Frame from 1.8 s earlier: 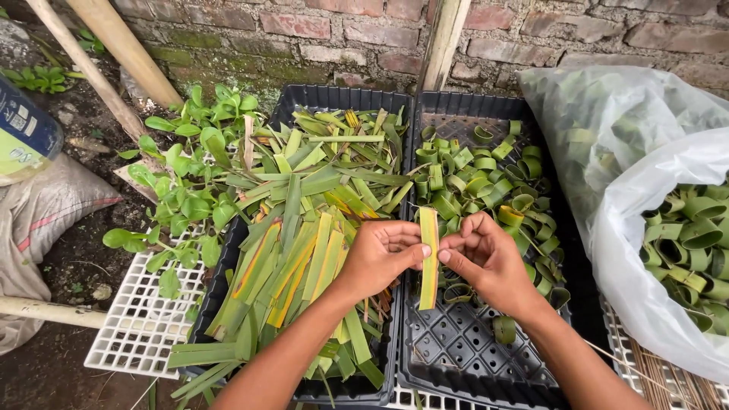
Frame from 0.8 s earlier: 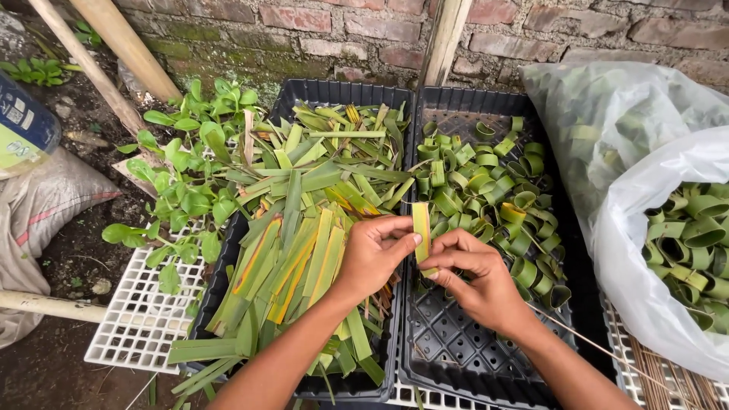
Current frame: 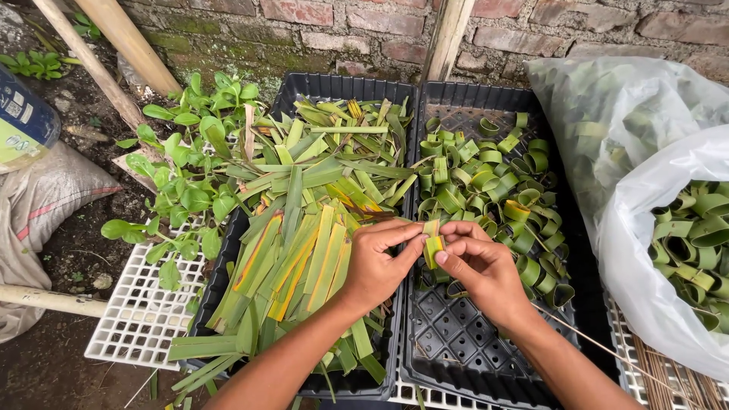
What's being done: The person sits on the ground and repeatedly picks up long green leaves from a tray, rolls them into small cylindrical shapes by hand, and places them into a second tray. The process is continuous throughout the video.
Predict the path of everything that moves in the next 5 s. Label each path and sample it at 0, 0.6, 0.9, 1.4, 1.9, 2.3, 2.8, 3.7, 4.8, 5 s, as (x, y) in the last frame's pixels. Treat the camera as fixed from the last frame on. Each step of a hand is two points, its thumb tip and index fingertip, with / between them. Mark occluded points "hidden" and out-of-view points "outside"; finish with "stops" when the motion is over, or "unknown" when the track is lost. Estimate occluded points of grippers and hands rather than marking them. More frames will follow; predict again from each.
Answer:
green leaf strip with yellow edge: (433, 247) (440, 255) (442, 260) (438, 253) (439, 253) (438, 232) (437, 228) (417, 221) (426, 233) (428, 235)
long thin wooden stick: (552, 318) (564, 325) (578, 332) (572, 325) (569, 324) (563, 320) (559, 317) (573, 316) (575, 315) (579, 319)
left hand: (427, 233)/(431, 217) (425, 243)/(445, 239) (429, 247)/(447, 244) (427, 247)/(443, 240) (430, 243)/(440, 242) (444, 252)/(442, 234) (444, 243)/(444, 229) (421, 235)/(420, 217) (430, 251)/(429, 232) (429, 251)/(428, 235)
right hand: (435, 254)/(435, 263) (442, 259)/(440, 268) (450, 263)/(441, 265) (444, 255)/(436, 261) (447, 251)/(442, 262) (449, 243)/(442, 247) (443, 240)/(440, 243) (455, 244)/(438, 237) (445, 253)/(442, 244) (445, 254)/(443, 247)

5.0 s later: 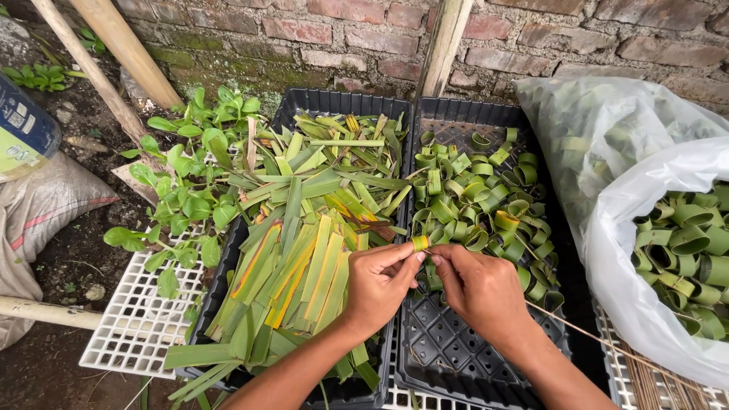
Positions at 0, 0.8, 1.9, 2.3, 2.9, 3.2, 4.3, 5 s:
green leaf strip with yellow edge: (420, 243) (428, 247) (432, 255) (433, 254) (427, 245) (427, 245) (435, 249) (434, 251)
long thin wooden stick: (564, 321) (561, 331) (574, 336) (570, 338) (577, 324) (567, 322) (576, 311) (575, 314)
left hand: (421, 258)/(421, 242) (417, 255)/(429, 245) (429, 268)/(433, 256) (431, 268)/(433, 253) (424, 258)/(423, 239) (426, 260)/(424, 240) (440, 267)/(435, 241) (422, 256)/(436, 249)
right hand: (437, 260)/(435, 254) (438, 260)/(434, 262) (438, 267)/(436, 269) (436, 267)/(431, 269) (438, 261)/(433, 250) (437, 262)/(433, 254) (447, 254)/(444, 249) (444, 259)/(438, 244)

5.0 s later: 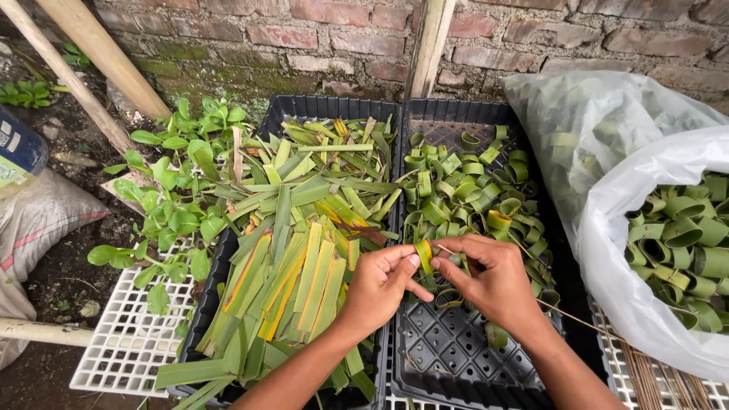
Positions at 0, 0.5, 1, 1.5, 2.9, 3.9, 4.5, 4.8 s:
green leaf strip with yellow edge: (425, 255) (430, 253) (426, 254) (433, 251) (420, 251) (429, 255) (421, 254) (410, 245)
left hand: (413, 261)/(427, 253) (419, 262)/(419, 256) (416, 255)/(421, 247) (420, 263)/(427, 250) (418, 256)/(419, 248) (431, 268)/(436, 256) (431, 264)/(437, 253) (414, 256)/(418, 265)
right hand: (434, 263)/(428, 249) (435, 265)/(429, 258) (437, 264)/(423, 249) (442, 266)/(434, 251) (432, 274)/(437, 258) (439, 275)/(443, 261) (436, 274)/(431, 260) (436, 267)/(429, 244)

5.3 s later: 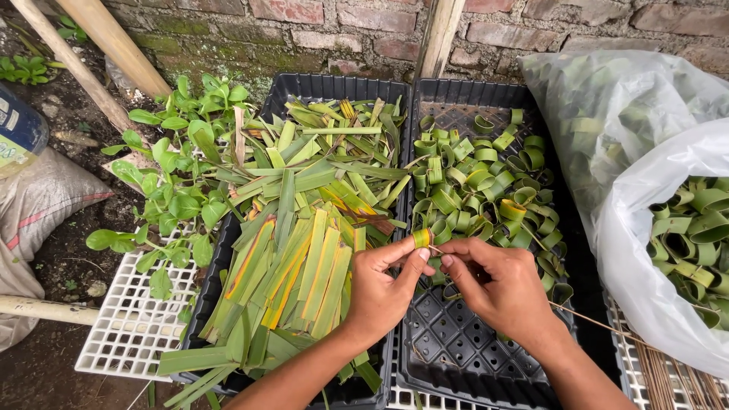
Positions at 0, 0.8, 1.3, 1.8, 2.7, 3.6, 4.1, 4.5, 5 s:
green leaf strip with yellow edge: (421, 238) (439, 256) (439, 246) (429, 241) (440, 255) (436, 255) (423, 247) (412, 226) (482, 257)
long thin wooden stick: (572, 312) (572, 333) (582, 331) (579, 303) (584, 298) (580, 300) (582, 304) (549, 330) (601, 377)
left hand: (428, 253)/(429, 232) (434, 259)/(440, 254) (435, 259)/(439, 240) (436, 259)/(437, 234) (436, 264)/(443, 258) (433, 271)/(442, 253) (429, 260)/(430, 258) (407, 238)/(400, 256) (466, 265)/(471, 275)
right hand: (446, 261)/(439, 253) (442, 272)/(445, 276) (445, 265)/(441, 256) (451, 259)/(444, 248) (451, 258)/(451, 266) (450, 264)/(444, 266) (449, 261)/(443, 260) (449, 269)/(441, 253) (513, 299)/(515, 294)

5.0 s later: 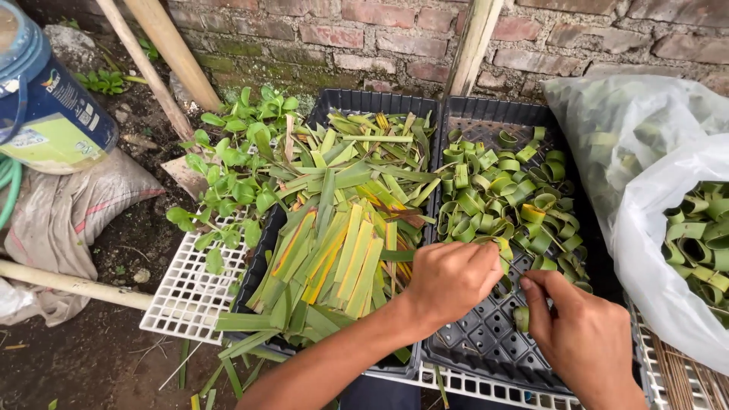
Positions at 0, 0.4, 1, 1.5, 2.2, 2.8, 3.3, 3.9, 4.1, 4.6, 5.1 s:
green leaf strip with yellow edge: (502, 251) (494, 214) (507, 228) stops
green leaf strip with yellow edge: (358, 255) (358, 255) (358, 255) (373, 219) (461, 237) (448, 243) (444, 239) (457, 248) (458, 251) (458, 254) (464, 262)
long thin wooden stick: (609, 353) (621, 365) (589, 338) (569, 300) (588, 303) (585, 320) (569, 311) (572, 313) (575, 314) (579, 317) (599, 325)
left hand: (488, 249)/(492, 258) (498, 221)/(494, 223) (360, 251)/(342, 264) (379, 214)/(376, 201) (453, 240)/(461, 233) (448, 233)/(442, 219) (445, 236)/(440, 215) (444, 236)/(459, 222) (446, 240)/(461, 227) (444, 238)/(461, 230) (451, 247)/(472, 241)
right hand: (529, 284)/(532, 280) (527, 298)/(528, 300) (486, 294)/(472, 277) (448, 246)/(447, 239) (469, 259)/(468, 236) (455, 264)/(450, 253) (452, 273)/(445, 268) (459, 261)/(466, 234) (460, 261)/(467, 236) (461, 261)/(460, 265) (465, 271)/(469, 276)

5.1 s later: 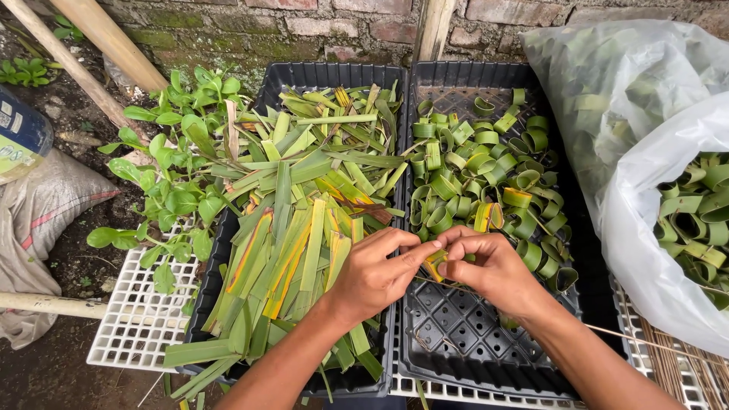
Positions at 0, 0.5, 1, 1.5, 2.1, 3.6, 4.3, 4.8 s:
green leaf strip with yellow edge: (435, 264) (439, 267) (432, 262) (434, 256) (424, 233) (420, 234) (417, 238) (423, 240)
long thin wooden stick: (588, 326) (598, 326) (599, 327) (600, 327) (572, 319) (573, 292) (577, 324) (570, 321)
left hand: (420, 249)/(442, 243) (421, 253)/(449, 253) (417, 249)/(442, 246) (415, 247)/(433, 232) (423, 241)/(428, 239) (427, 255)/(426, 241) (426, 256)/(428, 247) (427, 257)/(430, 246)
right hand: (439, 270)/(444, 275) (444, 275)/(448, 281) (439, 270)/(434, 273) (433, 271)/(431, 269) (435, 254)/(435, 240) (444, 255)/(437, 247) (443, 261)/(438, 253) (442, 262)/(442, 261)

